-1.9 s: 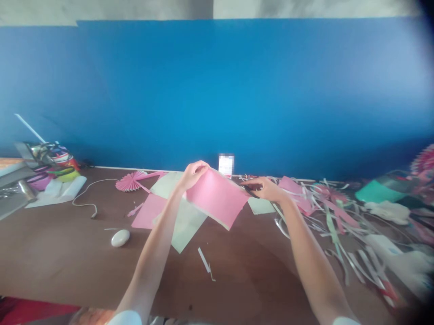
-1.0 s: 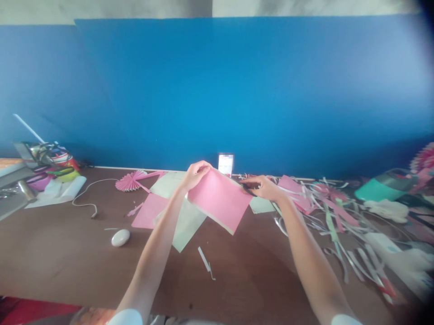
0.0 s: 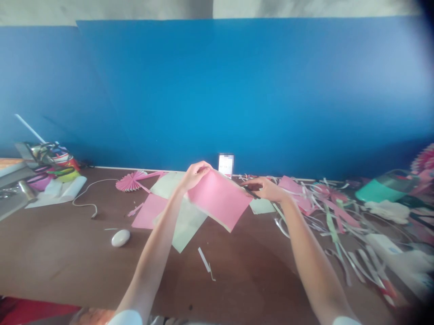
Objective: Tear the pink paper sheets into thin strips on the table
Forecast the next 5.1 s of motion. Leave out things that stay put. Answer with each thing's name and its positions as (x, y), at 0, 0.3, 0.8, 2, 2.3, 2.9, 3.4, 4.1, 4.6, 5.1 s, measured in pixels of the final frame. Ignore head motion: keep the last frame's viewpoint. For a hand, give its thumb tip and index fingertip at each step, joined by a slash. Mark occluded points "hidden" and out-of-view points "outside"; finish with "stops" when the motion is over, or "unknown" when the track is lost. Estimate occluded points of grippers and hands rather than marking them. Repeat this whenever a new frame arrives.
black-handled scissors: (252, 187) (250, 186) (250, 186) (246, 185) (245, 185) (245, 186) (244, 185) (243, 185) (243, 183) hidden
left hand: (209, 168)/(213, 170) (210, 168)/(214, 171) (210, 167)/(213, 170) (211, 168)/(214, 171) (213, 169)/(216, 172) (215, 170)/(217, 174) (215, 170)/(217, 174) (217, 172)/(220, 175) (216, 171)/(218, 175) (211, 173)/(212, 177)
right hand: (249, 193)/(239, 186) (247, 192)/(238, 185) (247, 192)/(238, 185) (243, 191)/(236, 183) (241, 190)/(235, 183) stops

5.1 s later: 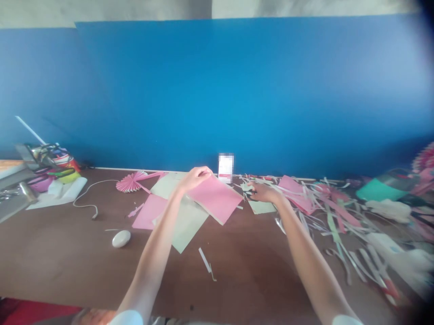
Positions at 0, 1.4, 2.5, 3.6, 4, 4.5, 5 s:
pink paper sheet with pale green backing: (216, 198) (217, 213) (215, 214) (215, 211) (220, 207) (233, 202) (227, 206)
left hand: (211, 173)/(213, 177) (215, 181)/(219, 184) (216, 184)/(218, 187) (215, 178)/(218, 180) (216, 174)/(218, 176) (218, 180)/(216, 183) (221, 179)/(217, 185)

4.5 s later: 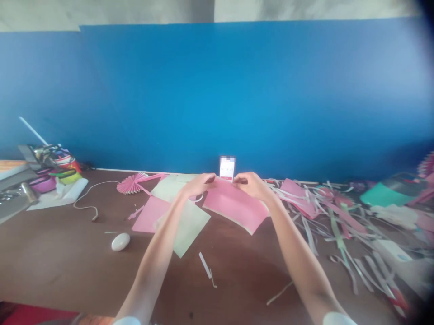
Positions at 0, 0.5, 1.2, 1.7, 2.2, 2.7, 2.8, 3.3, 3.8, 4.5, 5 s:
pink paper sheet with pale green backing: (235, 205) (229, 209) (223, 211) (224, 215) (235, 213) (239, 214) (239, 214) (233, 202) (232, 206) (239, 210) (235, 215)
left hand: (220, 183)/(217, 186) (222, 182)/(219, 188) (222, 178)/(223, 185) (225, 182)/(223, 188) (224, 184)/(226, 188) (227, 184)/(227, 187) (226, 184)/(227, 188) (222, 178)/(223, 182) (225, 183)/(223, 189) (228, 188)/(230, 188) (229, 189)/(231, 190)
right hand: (234, 185)/(233, 187) (230, 183)/(223, 178) (232, 179)/(226, 177) (231, 182)/(225, 179) (231, 180)/(225, 180) (230, 181)/(226, 182) (229, 181)/(226, 183) (241, 172)/(239, 174) (240, 175)/(237, 175) (236, 180)/(232, 182) (234, 183)/(230, 185)

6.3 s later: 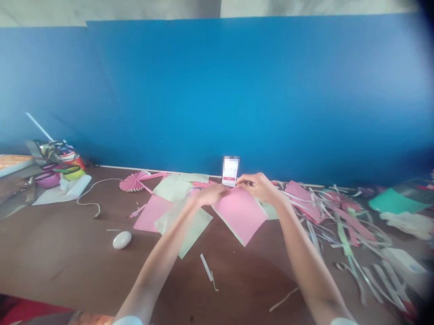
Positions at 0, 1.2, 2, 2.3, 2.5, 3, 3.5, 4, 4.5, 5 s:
left hand: (232, 192)/(230, 198) (228, 191)/(220, 198) (224, 196)/(220, 199) (232, 187)/(233, 189) (232, 185)/(234, 191) (227, 189)/(233, 192) (233, 184)/(235, 189) (233, 188)/(233, 195) stops

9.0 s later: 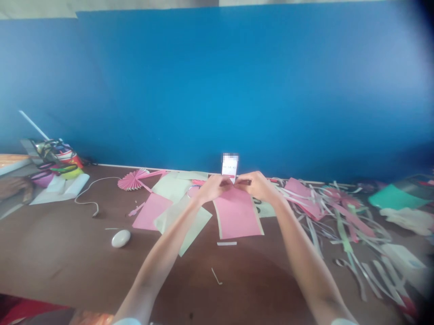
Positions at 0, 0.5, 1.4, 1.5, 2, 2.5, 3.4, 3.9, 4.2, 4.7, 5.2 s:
left hand: (234, 186)/(233, 191) (231, 188)/(234, 190) (229, 187)/(231, 192) (229, 188)/(231, 192) (231, 190)/(232, 193) (226, 187)/(227, 192) (226, 189)/(229, 192) (229, 191)/(225, 194) (230, 193)/(227, 195) (231, 190)/(228, 193) (223, 189)/(222, 193)

